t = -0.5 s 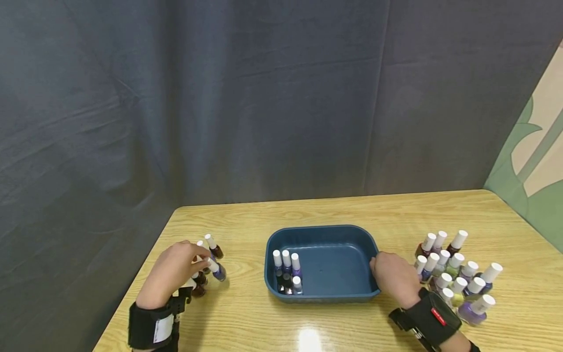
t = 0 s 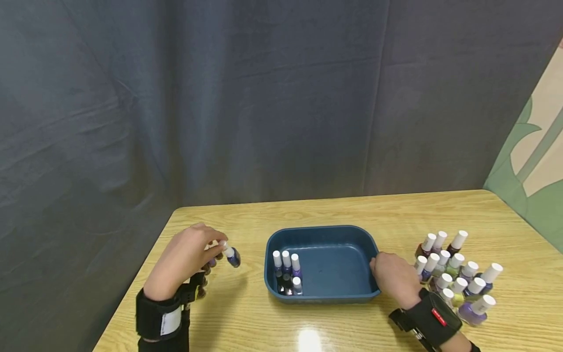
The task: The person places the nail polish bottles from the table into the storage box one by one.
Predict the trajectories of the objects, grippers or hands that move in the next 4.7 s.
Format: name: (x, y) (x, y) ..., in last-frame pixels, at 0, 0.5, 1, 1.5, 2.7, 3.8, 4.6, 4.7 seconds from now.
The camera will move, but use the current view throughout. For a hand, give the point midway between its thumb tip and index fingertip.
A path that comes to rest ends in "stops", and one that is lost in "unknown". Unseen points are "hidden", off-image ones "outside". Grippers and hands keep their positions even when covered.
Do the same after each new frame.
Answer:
dark blue nail polish bottle: (231, 254) (296, 242) (310, 263) (307, 282) (305, 270) stops
left hand: (233, 246) (300, 234) (320, 255) (316, 274) (312, 263) (191, 274) (190, 285) (189, 284)

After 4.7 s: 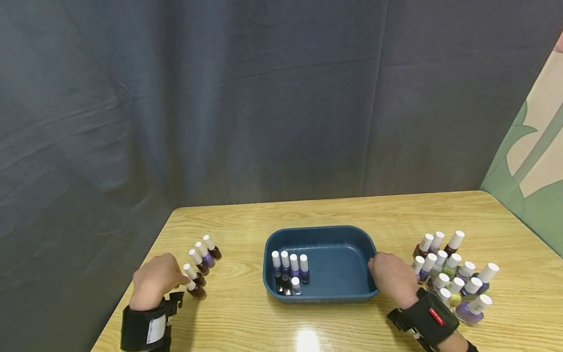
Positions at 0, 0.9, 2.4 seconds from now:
dark red nail polish bottle: (194, 288) (236, 244) (278, 248)
left hand: (188, 285) (236, 239) (285, 244)

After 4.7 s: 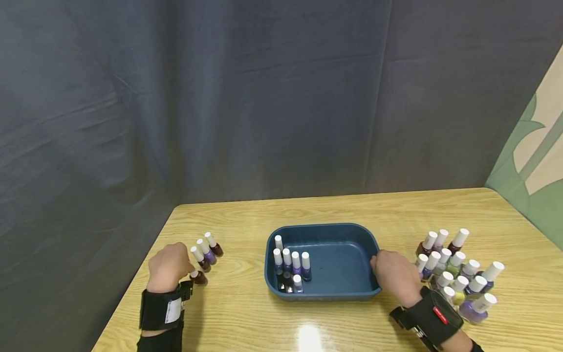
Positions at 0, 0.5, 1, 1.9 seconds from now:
dark red nail polish bottle: (197, 276) (200, 264) (229, 245) (290, 230)
left hand: (193, 271) (195, 266) (229, 243) (295, 226)

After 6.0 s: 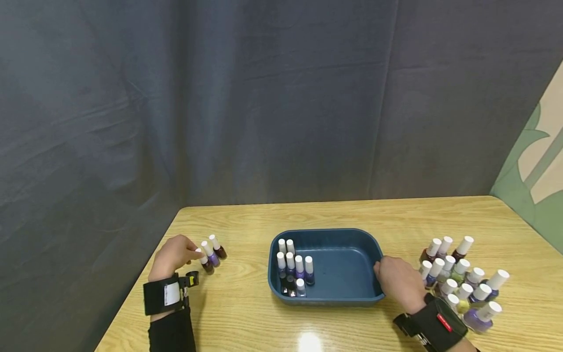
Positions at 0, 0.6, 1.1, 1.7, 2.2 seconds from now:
dark brown nail polish bottle: (205, 261) (200, 260) (216, 253) (258, 239) (296, 230)
left hand: (204, 259) (198, 259) (218, 249) (262, 231) (303, 223)

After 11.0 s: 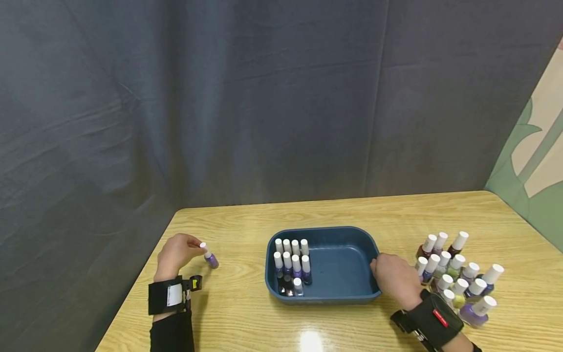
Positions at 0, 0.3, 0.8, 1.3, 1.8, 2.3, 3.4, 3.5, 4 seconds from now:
purple nail polish bottle: (209, 255) (212, 254) (252, 236) (315, 238) (320, 255) (316, 268) stops
left hand: (209, 250) (212, 247) (251, 229) (320, 231) (326, 253) (317, 261) (284, 217) (274, 225) (275, 251)

